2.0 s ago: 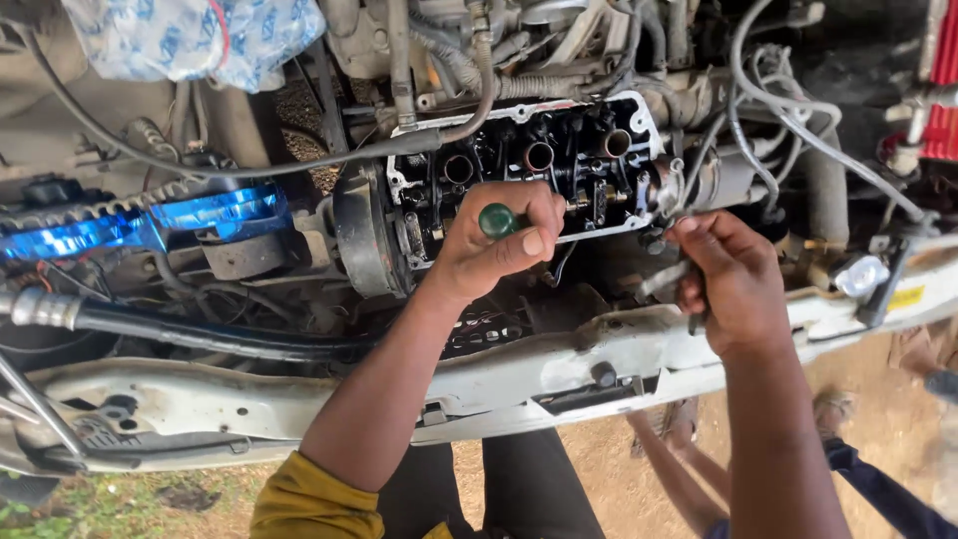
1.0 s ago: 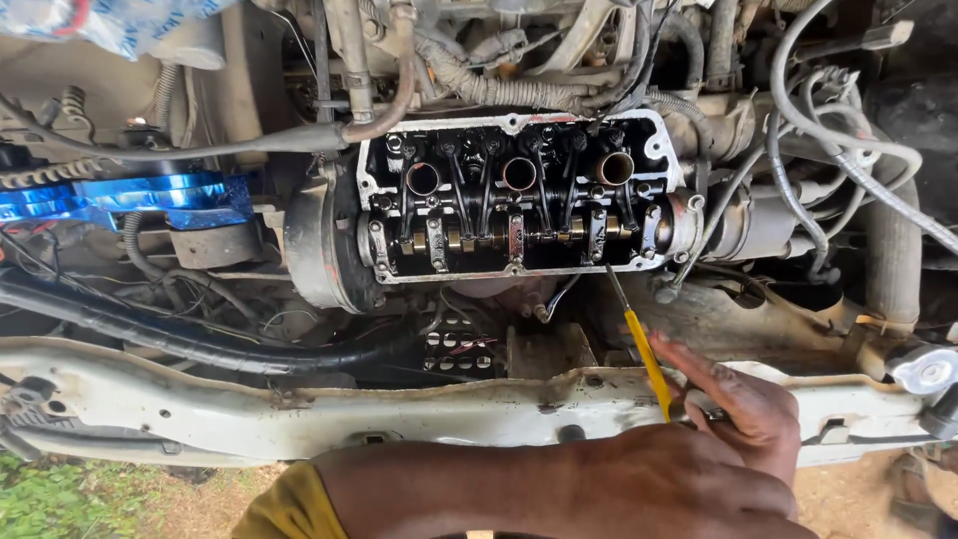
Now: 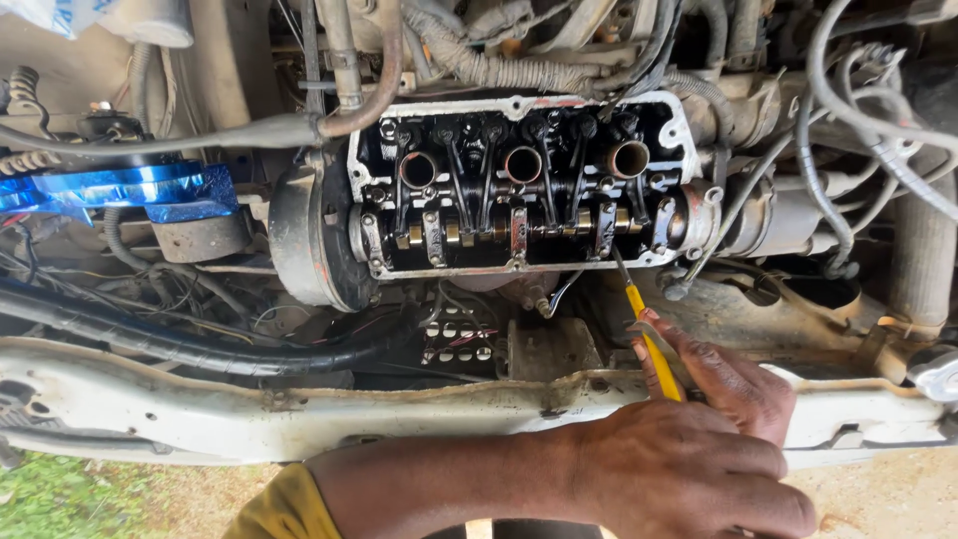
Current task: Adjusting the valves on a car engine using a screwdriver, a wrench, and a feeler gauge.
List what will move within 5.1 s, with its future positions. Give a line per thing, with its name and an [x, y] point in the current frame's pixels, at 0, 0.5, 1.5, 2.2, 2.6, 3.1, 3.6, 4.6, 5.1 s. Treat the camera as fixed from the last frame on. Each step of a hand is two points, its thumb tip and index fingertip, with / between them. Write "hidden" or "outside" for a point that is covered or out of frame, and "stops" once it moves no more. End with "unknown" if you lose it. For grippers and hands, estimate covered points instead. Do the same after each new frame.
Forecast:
green-handled screwdriver with yellow shaft: [665, 374] [649, 377] [648, 372] [453, 452] [424, 225] [446, 218] [443, 218] [443, 212] [453, 213]
metal feeler gauge: hidden hidden hidden [645, 388] [615, 310] [621, 307] [587, 303] [573, 294] [570, 292]
slim metal wrench: [644, 332] [635, 340] [636, 340] [682, 379] [658, 354] hidden hidden hidden hidden
left hand: outside/[756, 518] outside/[738, 508] [754, 536]/[718, 509] outside/[532, 499] [402, 221]/[463, 252] [442, 218]/[485, 242] [441, 217]/[485, 242] [431, 210]/[483, 231] [427, 224]/[484, 235]
right hand: [603, 441]/[659, 415] [630, 377]/[669, 335] [628, 370]/[650, 320] [669, 316]/[647, 323] [638, 268]/[617, 288] [624, 246]/[611, 260] [624, 246]/[621, 243] [624, 234]/[621, 246] [630, 242]/[626, 249]

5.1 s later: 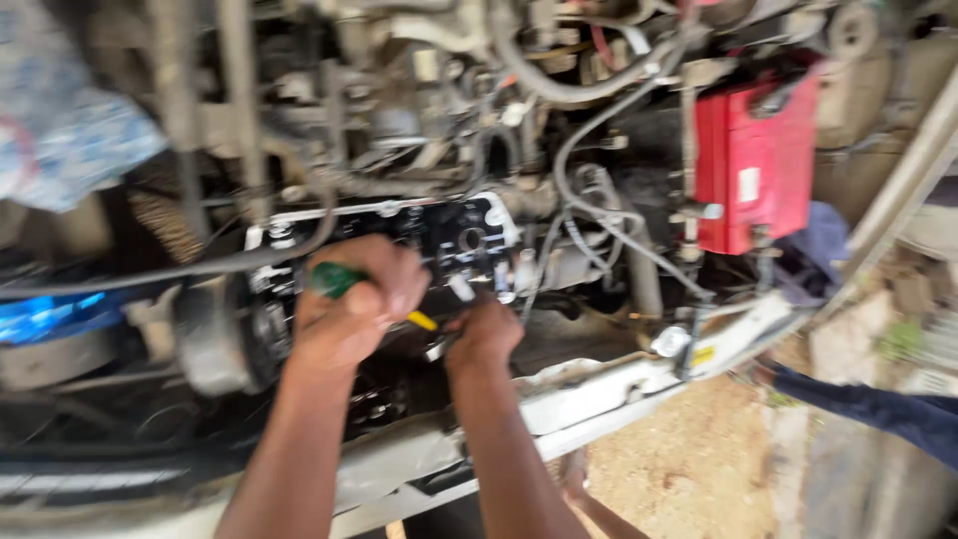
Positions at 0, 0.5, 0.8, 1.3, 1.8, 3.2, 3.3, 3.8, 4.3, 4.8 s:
green-handled screwdriver with yellow shaft: [367, 293] [377, 288] [367, 288] [360, 288] [359, 290] [354, 296] [350, 303] [460, 368] [512, 387] [513, 384]
metal feeler gauge: [445, 338] [465, 347] [473, 349] [467, 353] [473, 347] [484, 360] [497, 361] [506, 361] [469, 334] [466, 330]
left hand: [357, 303]/[386, 304] [365, 291]/[390, 296] [356, 288]/[386, 298] [351, 292]/[381, 298] [350, 294]/[381, 300] [346, 303]/[378, 307] [345, 314]/[378, 318] outside/[481, 507] [578, 528]/[584, 493] [584, 522]/[582, 479]
right hand: [481, 290]/[479, 296] [485, 290]/[478, 298] [474, 298]/[464, 308] [476, 296]/[473, 304] [484, 294]/[481, 297] [482, 311]/[474, 318] [483, 310]/[476, 320] [483, 302]/[476, 314] stops

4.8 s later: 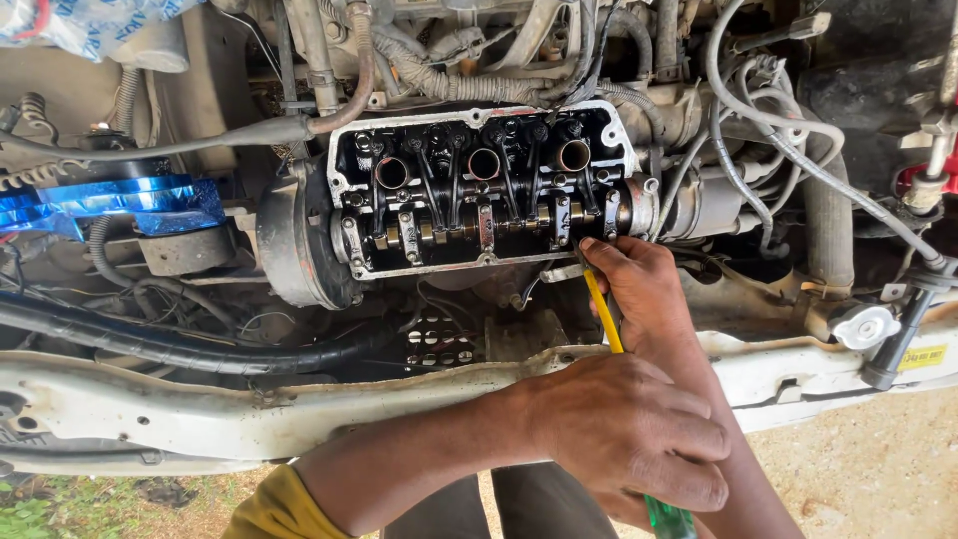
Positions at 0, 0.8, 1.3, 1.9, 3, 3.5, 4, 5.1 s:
green-handled screwdriver with yellow shaft: [615, 344] [620, 347] [616, 349] [618, 345] [620, 341] [588, 326] [415, 193] [423, 198]
metal feeler gauge: [567, 273] [565, 273] [565, 272] [566, 274] [571, 267] [594, 271] [570, 303] [577, 289]
left hand: outside/[693, 487] outside/[709, 478] outside/[704, 489] outside/[707, 489] outside/[693, 484] outside/[705, 500] [291, 169]/[436, 217] [323, 155]/[450, 201]

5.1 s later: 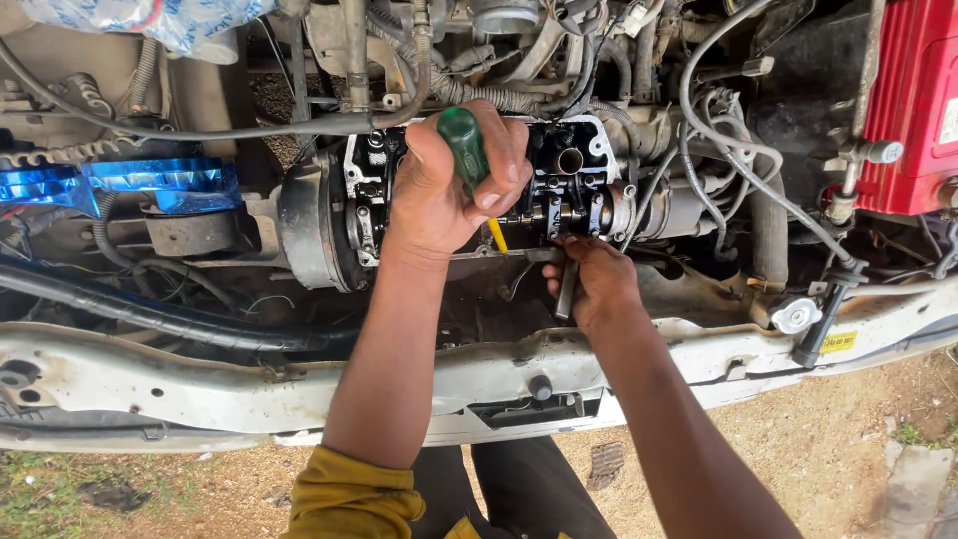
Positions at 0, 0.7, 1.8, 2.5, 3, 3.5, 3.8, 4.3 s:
green-handled screwdriver with yellow shaft: [476, 177] [476, 175] [488, 182] [473, 189] [526, 363] [617, 348] [614, 326] [614, 324]
metal feeler gauge: [567, 280] [565, 279] [533, 270] [546, 271] [554, 276] [563, 281] stops
left hand: [402, 135]/[493, 182] [400, 137]/[492, 183] [411, 156]/[504, 192] [395, 162]/[491, 197] [486, 439]/[568, 390] [692, 532]/[699, 475] [703, 513]/[681, 443] [699, 501]/[677, 437]

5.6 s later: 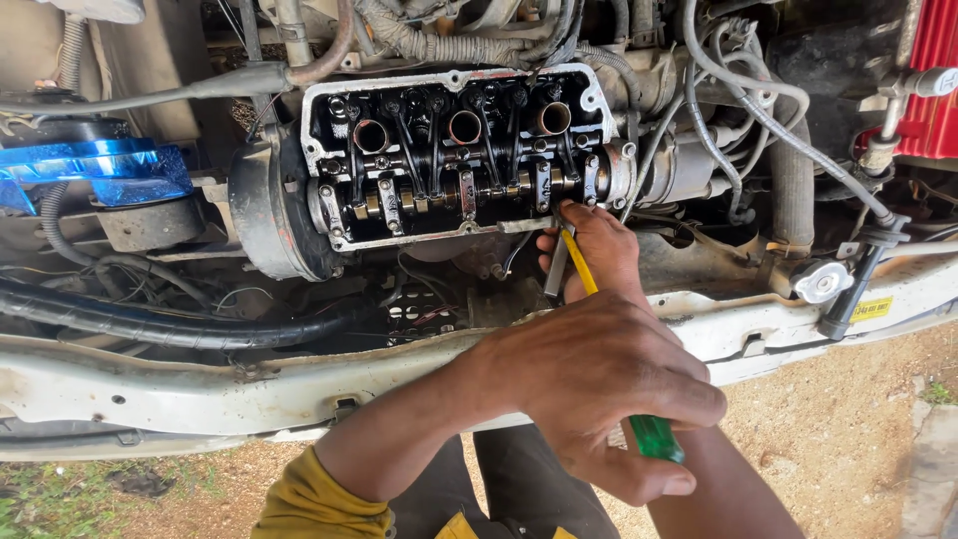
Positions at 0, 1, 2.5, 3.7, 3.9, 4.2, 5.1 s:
green-handled screwdriver with yellow shaft: [591, 290] [582, 311] [580, 282] [418, 325] [420, 328] [423, 328] [579, 309]
metal feeler gauge: [558, 262] [553, 258] [549, 259] [527, 221] [522, 221] [523, 222] [535, 255]
left hand: [679, 485]/[659, 431] [654, 476]/[649, 456] [649, 499]/[659, 404] [245, 413]/[446, 358] [254, 417]/[450, 353] [266, 417]/[453, 353] [637, 521]/[642, 447]

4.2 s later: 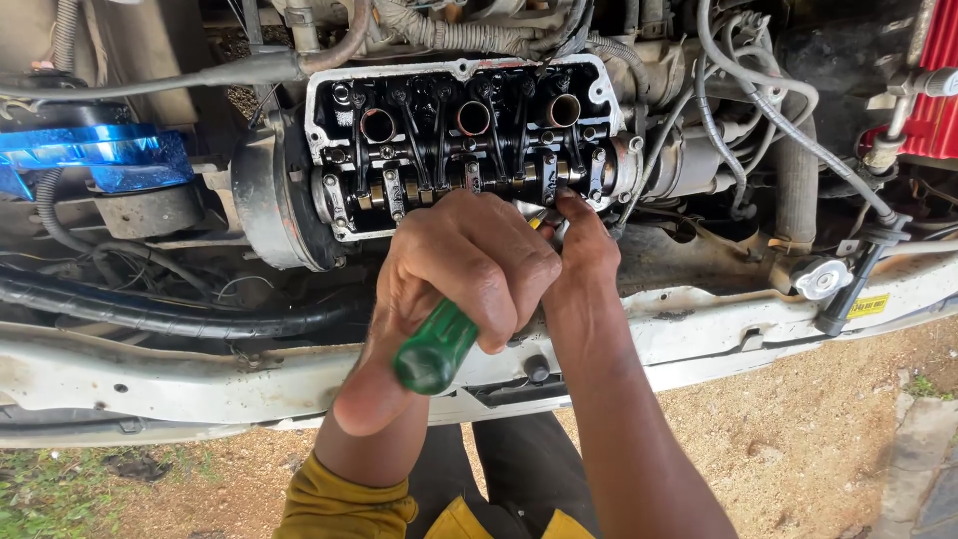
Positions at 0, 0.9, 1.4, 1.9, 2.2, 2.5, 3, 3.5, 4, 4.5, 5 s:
green-handled screwdriver with yellow shaft: [452, 323] [595, 302] [594, 276] [599, 273] [597, 273] [597, 271] [596, 276] [595, 275] [597, 273] [593, 272] [586, 281]
metal feeler gauge: [533, 211] [544, 245] [541, 245] [542, 245] [543, 243] [543, 242] [542, 244] [543, 244] [543, 244] [548, 252] [546, 252]
left hand: [297, 415]/[480, 348] [651, 512]/[656, 440] [667, 466]/[643, 398] [671, 463]/[657, 388] [674, 462]/[656, 395] [672, 462]/[654, 393] [672, 455]/[659, 397] [674, 471]/[652, 399] [674, 468]/[657, 397] [670, 476]/[624, 405] [668, 476]/[637, 410]
right hand: [566, 195]/[561, 194] [580, 199]/[571, 204] [582, 203]/[570, 190] [584, 199]/[568, 190] [585, 197]/[569, 187] [584, 199]/[566, 186] [584, 200]/[568, 188] [583, 199]/[569, 188] [584, 197]/[568, 188] [570, 192]/[567, 204] [566, 193]/[562, 199]

